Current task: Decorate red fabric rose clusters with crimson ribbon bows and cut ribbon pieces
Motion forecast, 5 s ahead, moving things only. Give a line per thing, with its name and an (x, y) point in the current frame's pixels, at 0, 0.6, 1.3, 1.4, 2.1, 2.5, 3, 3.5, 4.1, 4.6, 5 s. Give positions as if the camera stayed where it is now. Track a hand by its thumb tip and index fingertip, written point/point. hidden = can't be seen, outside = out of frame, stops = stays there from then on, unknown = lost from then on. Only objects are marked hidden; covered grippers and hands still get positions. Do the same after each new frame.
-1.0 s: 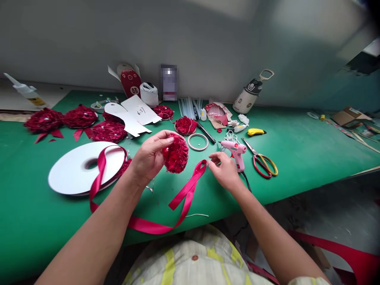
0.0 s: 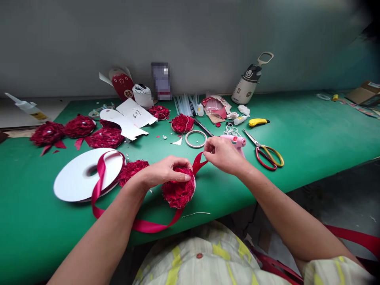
red fabric rose with round backing: (179, 188) (177, 183) (177, 173) (176, 173) (166, 170) (166, 170) (168, 169) (174, 168) (171, 169) (166, 170) (167, 166)
crimson satin ribbon with looped end: (197, 165) (194, 157) (194, 157) (194, 157) (183, 155) (182, 154) (182, 156) (185, 153) (177, 154) (177, 155) (180, 153)
left hand: (193, 178)/(193, 175) (189, 173)/(191, 167) (181, 160)/(186, 156) (180, 159)/(186, 155) (166, 152)/(177, 145) (166, 155)/(177, 145) (166, 155)/(176, 149) (172, 153)/(177, 149) (171, 153)/(176, 149) (166, 154)/(174, 150) (166, 152)/(177, 147)
right hand: (210, 153)/(207, 156) (206, 162)/(198, 169) (199, 161)/(197, 164) (199, 162)/(196, 165) (188, 164)/(183, 171) (186, 164)/(184, 173) (182, 168)/(178, 175) (187, 165)/(183, 171) (185, 166)/(180, 161) (184, 168)/(177, 166) (187, 163)/(179, 167)

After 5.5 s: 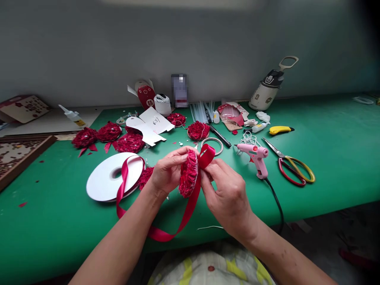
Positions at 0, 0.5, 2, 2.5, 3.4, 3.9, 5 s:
red fabric rose with round backing: (189, 173) (191, 175) (192, 177) (192, 176) (192, 175) (193, 174) (198, 161)
crimson satin ribbon with looped end: (202, 162) (205, 164) (205, 169) (206, 169) (208, 163) (208, 160) (188, 184)
left hand: (188, 157)/(196, 155) (190, 160)/(197, 156) (191, 163)/(196, 158) (192, 162)/(197, 156) (193, 160)/(195, 156) (194, 160)/(195, 157) (184, 144)/(188, 143)
right hand: (207, 174)/(201, 182) (207, 177)/(201, 185) (212, 189)/(200, 191) (211, 191)/(201, 196) (207, 179)/(198, 169) (211, 175)/(205, 161) (206, 165)/(205, 165)

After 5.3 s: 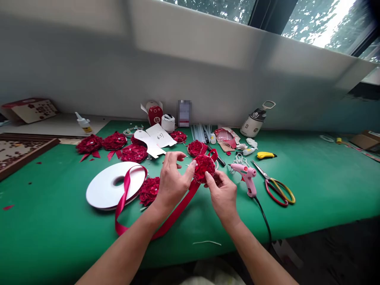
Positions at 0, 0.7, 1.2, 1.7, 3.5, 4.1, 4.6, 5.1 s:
red fabric rose with round backing: (204, 169) (195, 171) (199, 187) stops
crimson satin ribbon with looped end: (192, 188) (195, 171) (199, 187) (197, 189) (197, 188) (197, 188) (197, 187) (197, 190)
pink hot glue gun: (246, 174) (246, 174) (246, 174) (246, 174) (248, 173) (234, 194) (228, 195) (235, 195)
left hand: (198, 165)/(191, 158) (192, 163)/(193, 160) (200, 176)/(201, 172) (192, 182)/(190, 178) (192, 197)/(192, 191) (192, 194)/(191, 193) (191, 194)/(190, 192) (199, 202)/(191, 188)
right hand: (207, 173)/(207, 172) (208, 176)/(204, 171) (213, 186)/(212, 182) (211, 190)/(206, 182) (244, 180)/(247, 172) (235, 209)/(231, 201) (230, 209)/(228, 207) (234, 204)/(229, 206)

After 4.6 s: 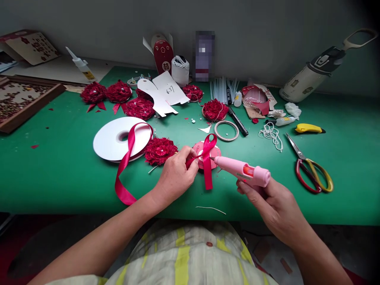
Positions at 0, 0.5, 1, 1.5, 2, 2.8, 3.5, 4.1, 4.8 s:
pink hot glue gun: (245, 171) (254, 172) (277, 181) (258, 175) (253, 175) (254, 173) (235, 168) (237, 161) (237, 159)
left hand: (197, 161)/(197, 159) (205, 171)/(199, 154) (199, 174)/(201, 154) (199, 172)/(198, 160) (200, 172)/(193, 179) (209, 165)/(198, 161) (200, 159)/(194, 157) stops
right hand: (243, 187)/(240, 183) (251, 183)/(242, 183) (281, 194)/(265, 194) (260, 185)/(249, 187) (253, 183)/(244, 186) (254, 182)/(245, 185) (236, 180)/(233, 178) (236, 174)/(233, 173) (236, 171)/(232, 172)

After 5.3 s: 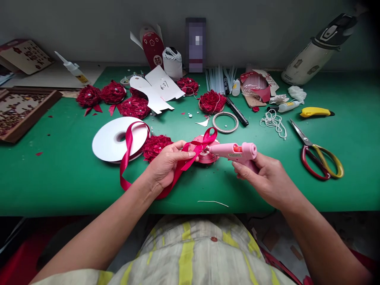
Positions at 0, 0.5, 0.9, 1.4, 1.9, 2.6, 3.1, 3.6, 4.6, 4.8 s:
crimson satin ribbon with looped end: (198, 148) (198, 148) (198, 148) (199, 148) (198, 148) (203, 140) stops
pink hot glue gun: (236, 152) (236, 149) (236, 152) (238, 154) (245, 158) (261, 156) (253, 102) (232, 117) (230, 127) (231, 126)
left hand: (197, 154)/(191, 151) (197, 155)/(191, 151) (197, 155)/(191, 150) (198, 155)/(191, 152) (198, 155)/(191, 152) (178, 159)/(174, 158) (243, 118)/(241, 119) (234, 124)/(249, 124) (226, 130)/(241, 137) (228, 129)/(240, 137)
right hand: (235, 166)/(232, 161) (235, 162)/(231, 156) (235, 165)/(231, 162) (238, 165)/(231, 164) (245, 168)/(237, 164) (257, 165)/(244, 160) (249, 119)/(241, 115) (243, 126)/(225, 116) unknown

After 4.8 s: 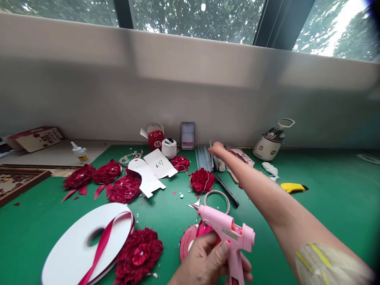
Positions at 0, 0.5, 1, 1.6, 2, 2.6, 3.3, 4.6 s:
crimson satin ribbon with looped end: (202, 231) (202, 231) (202, 231) (202, 231) (202, 231) (202, 231) (202, 231) (193, 242)
pink hot glue gun: (229, 230) (229, 228) (254, 256) outside outside outside outside outside
left hand: (226, 240)/(241, 245) (229, 238)/(246, 248) (252, 271)/outside outside outside outside outside/(170, 265) (203, 253)/(199, 223)
right hand: (207, 147)/(209, 146) outside unknown

